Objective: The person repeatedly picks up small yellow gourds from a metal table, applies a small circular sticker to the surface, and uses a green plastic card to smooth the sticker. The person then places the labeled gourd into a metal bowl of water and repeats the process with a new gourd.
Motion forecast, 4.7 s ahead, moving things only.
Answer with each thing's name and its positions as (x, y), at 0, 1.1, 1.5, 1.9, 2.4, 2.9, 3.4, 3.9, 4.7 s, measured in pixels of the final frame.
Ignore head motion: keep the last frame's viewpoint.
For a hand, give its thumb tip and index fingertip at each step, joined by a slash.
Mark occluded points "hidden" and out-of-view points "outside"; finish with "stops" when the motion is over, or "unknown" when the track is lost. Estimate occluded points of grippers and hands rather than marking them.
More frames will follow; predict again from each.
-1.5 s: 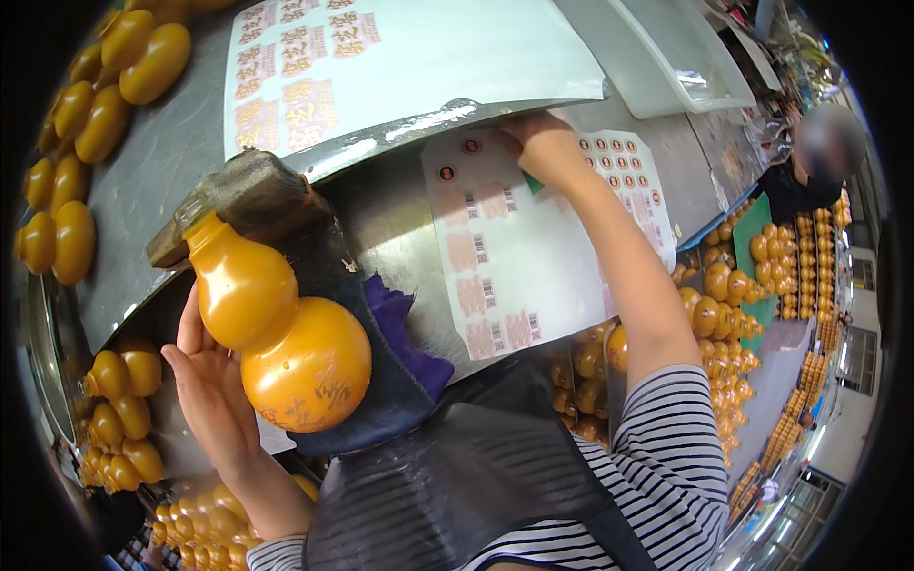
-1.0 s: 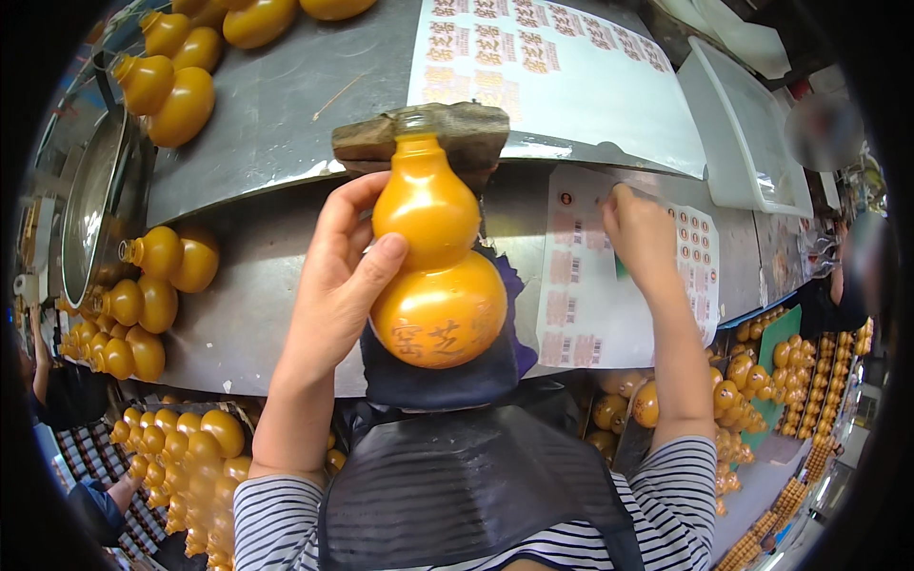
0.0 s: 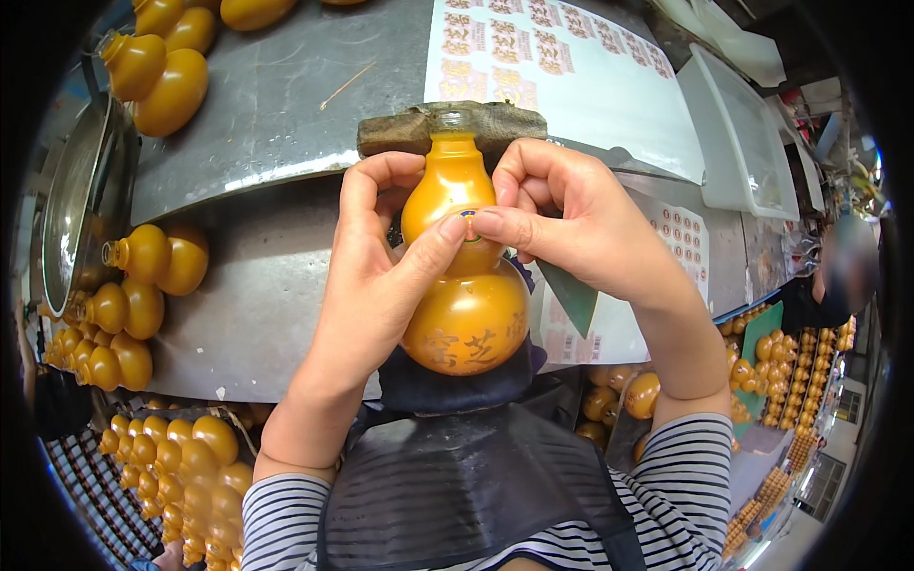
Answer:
yellow gourd-shaped bottle: (460, 264) (461, 264) (461, 268) (465, 262) (462, 267) (460, 261) (464, 265) (476, 291) (636, 518)
green plastic card: (573, 295) (574, 291) (571, 306) (653, 112) (496, 156) (499, 236) (508, 170) (611, 230) (647, 527)
left hand: (460, 215)/(423, 163) (460, 206)/(424, 157) (460, 215)/(425, 161) (486, 229)/(429, 155) (497, 243)/(421, 165) (402, 194)/(428, 155) (489, 267)/(421, 159) (463, 258)/(428, 171) (559, 348)/(546, 309)
right hand: (475, 217)/(506, 218) (478, 207)/(511, 212) (482, 228)/(512, 222) (641, 81)/(625, 65) (479, 168)/(461, 120) (510, 288)/(509, 278) (503, 170)/(496, 130) (576, 236)/(591, 195) (667, 520)/(661, 521)

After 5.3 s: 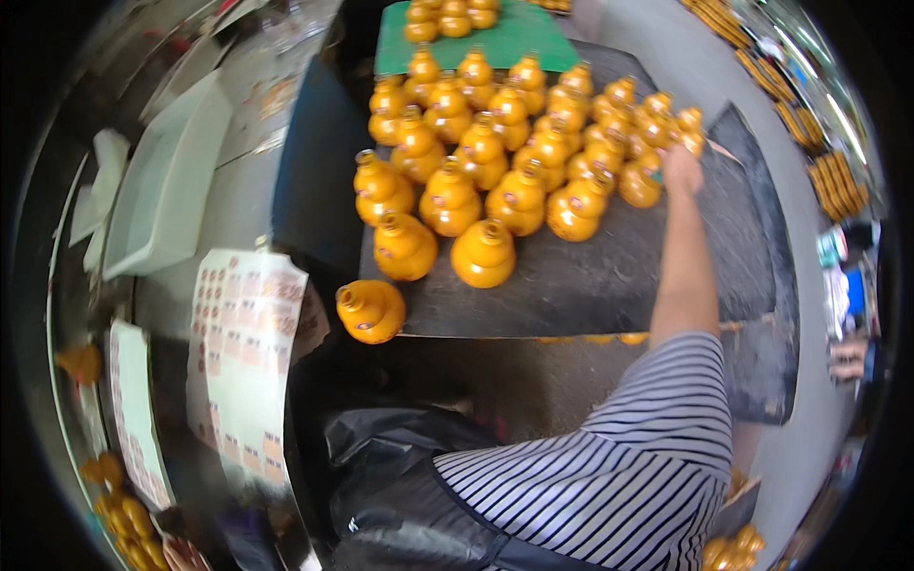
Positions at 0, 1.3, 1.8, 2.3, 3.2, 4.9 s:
green plastic card: (656, 176) hidden (218, 252) (215, 264) (212, 273) hidden
right hand: (665, 154)/(677, 160) (152, 283)/(152, 272) (175, 258)/(179, 252) (177, 268)/(182, 263) (175, 278)/(179, 271) (313, 393)/(279, 386)

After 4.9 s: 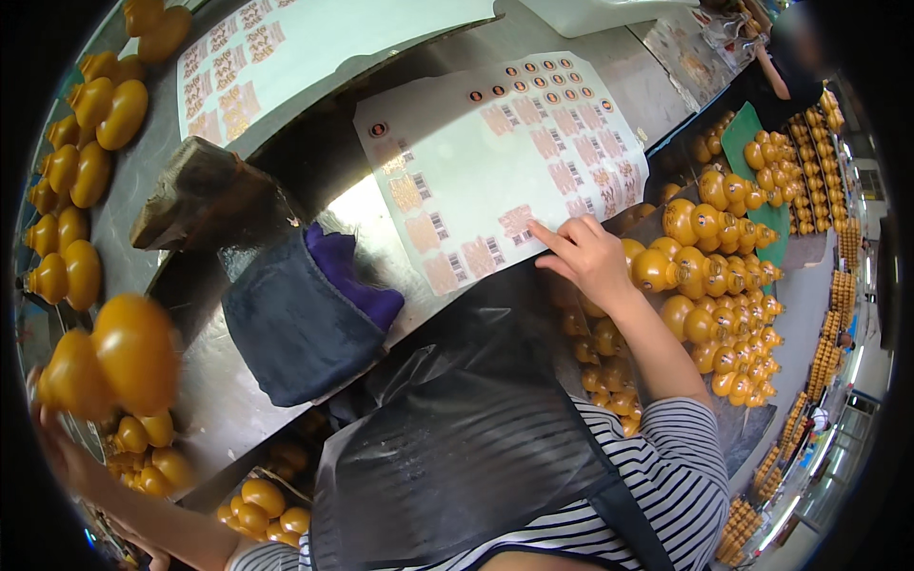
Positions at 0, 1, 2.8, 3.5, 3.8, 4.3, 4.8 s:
yellow gourd-shaped bottle: (111, 364) (242, 270) (226, 282) (227, 284) (200, 303) (230, 282) (218, 292)
green plastic card: hidden (481, 278) (348, 244) (221, 259) (308, 359) (295, 311) (298, 314)
barcode label decal: (517, 224) (400, 211) (266, 328) (266, 331) (234, 341) (266, 329) (254, 334)
left hand: (48, 418)/(37, 384) (291, 352)/(216, 299) (301, 358)/(225, 302) (317, 338)/(196, 283) (215, 397)/(206, 290) (279, 336)/(220, 300) unknown
right hand: (546, 263)/(537, 226) (418, 220)/(411, 204) (283, 161)/(282, 167) (228, 267)/(194, 240) (331, 385)/(314, 395) (293, 313)/(293, 257) (292, 299)/(286, 259)

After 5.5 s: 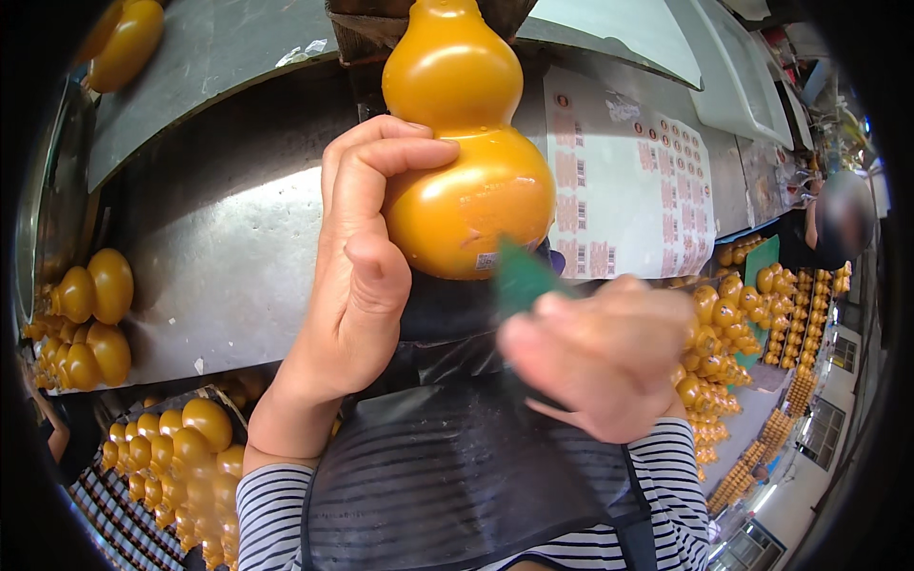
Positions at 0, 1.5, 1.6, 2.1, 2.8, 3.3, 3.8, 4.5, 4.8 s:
yellow gourd-shaped bottle: (461, 140) (465, 129) (472, 128) (454, 133) (422, 136) (415, 160) (453, 132) (461, 137) (462, 140)
green plastic card: (526, 283) (450, 261) (397, 271) (591, 202) (677, 175) (608, 60) hidden hidden hidden
barcode label decal: (503, 226) (509, 216) (504, 214) (455, 235) hidden hidden hidden hidden hidden
gold Chinese character decal: hidden hidden hidden hidden hidden outside (612, 48) (487, 219) (470, 229)
left hand: (367, 249)/(440, 150) (361, 189)/(441, 159) (305, 177)/(443, 159) (378, 168)/(390, 145) (406, 257)/(428, 176) (419, 277)/(444, 208) (438, 256)/(454, 154) (476, 290)/(424, 158) (453, 243)/(471, 189)
right hand: (496, 336)/(481, 321) (455, 302)/(425, 284) (422, 300)/(394, 279) (537, 203)/(559, 171) (685, 120)/(664, 123) (585, 7)/outside (628, 72)/(630, 58) (547, 281)/(554, 257) (509, 241)/(515, 178)

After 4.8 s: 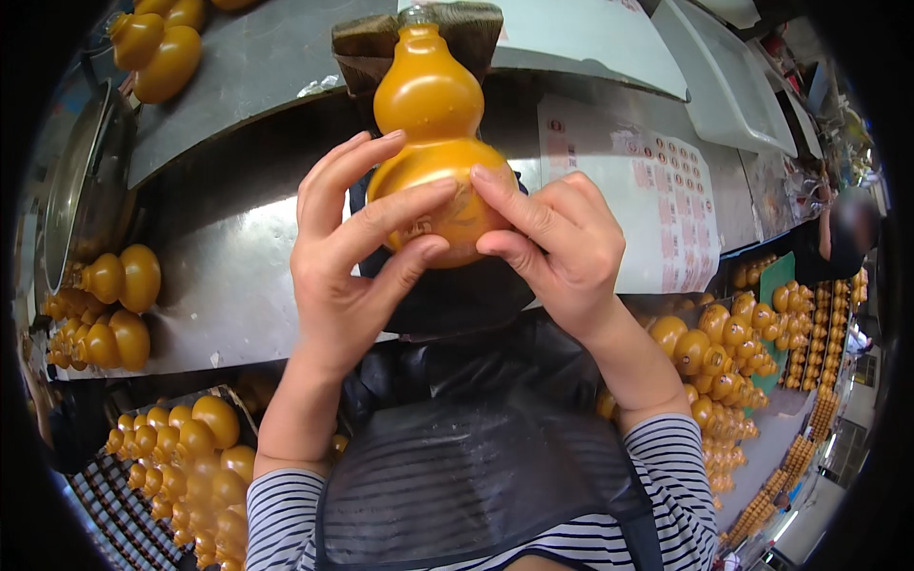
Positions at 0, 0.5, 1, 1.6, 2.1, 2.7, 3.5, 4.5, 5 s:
yellow gourd-shaped bottle: (436, 150) (439, 145) (441, 146) (443, 143) (446, 144) (440, 146) (439, 144) (439, 143) (452, 134)
gold Chinese character decal: (446, 223) (446, 206) (454, 203) (448, 197) (460, 196) (458, 203) (449, 208) (462, 203) (456, 196)
left hand: (434, 238)/(442, 188) (446, 245)/(446, 174) (448, 254)/(437, 169) (441, 243)/(442, 172) (452, 252)/(430, 164) (437, 245)/(436, 170) (442, 184)/(383, 80) (448, 165)/(391, 62) (421, 134)/(386, 62)
right hand: (482, 236)/(478, 177) (484, 238)/(477, 172) (487, 241)/(483, 166) (483, 241)/(480, 154) (569, 215)/(591, 194) (530, 263)/(563, 260) (486, 185)/(496, 149) (488, 153)/(483, 151) (518, 137)/(494, 153)

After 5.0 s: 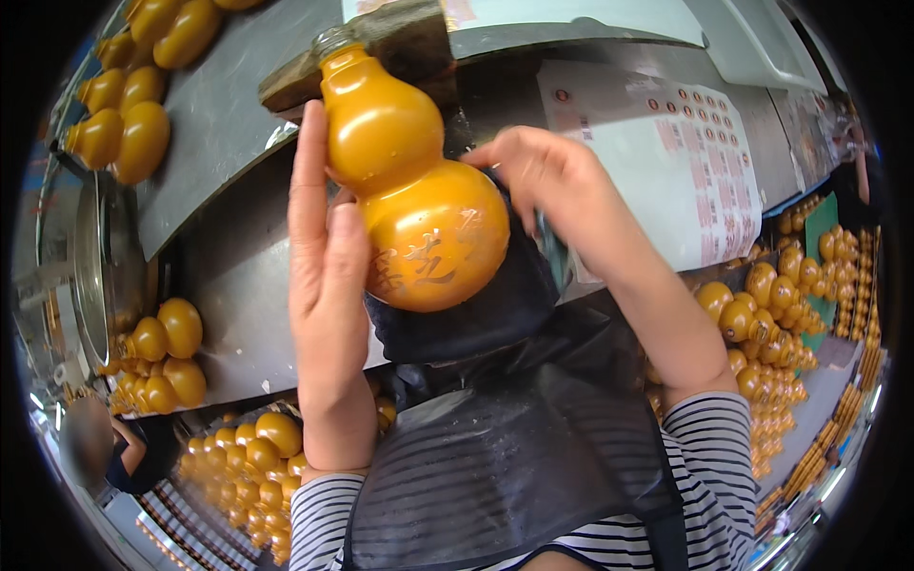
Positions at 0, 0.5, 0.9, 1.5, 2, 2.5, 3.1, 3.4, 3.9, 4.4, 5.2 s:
yellow gourd-shaped bottle: (410, 183) (408, 181) (393, 187) (404, 184) (402, 189) (390, 196) (385, 194) (380, 206) (386, 207) (394, 191) (390, 206)
green plastic card: (551, 250) (524, 206) (451, 217) (515, 198) (529, 259) (420, 320) (368, 189) (381, 225) (446, 333) (520, 219) (613, 152)
gold Chinese character decal: (428, 254) (449, 243) (399, 270) (428, 256) (426, 261) (427, 260) (423, 259) (416, 270) (412, 264) (424, 267) (415, 276)
left hand: (365, 207)/(319, 114) (428, 221)/(317, 110) (464, 284)/(317, 121) (468, 277)/(326, 119) (392, 265)/(306, 130) (342, 245)/(335, 143) (460, 297)/(322, 154) (382, 291)/(338, 162) (297, 310)/(331, 162) (299, 316)/(326, 158) (223, 231)/(300, 160)
right hand: (498, 148)/(482, 163) (519, 183)/(522, 139) (444, 235)/(418, 175) (498, 173)/(510, 117) (535, 233)/(582, 192) (433, 349)/(395, 349) (385, 199)/(320, 174) (408, 233)/(349, 237) (475, 349)/(476, 358) (505, 207)/(530, 178) (593, 114)/(588, 125)

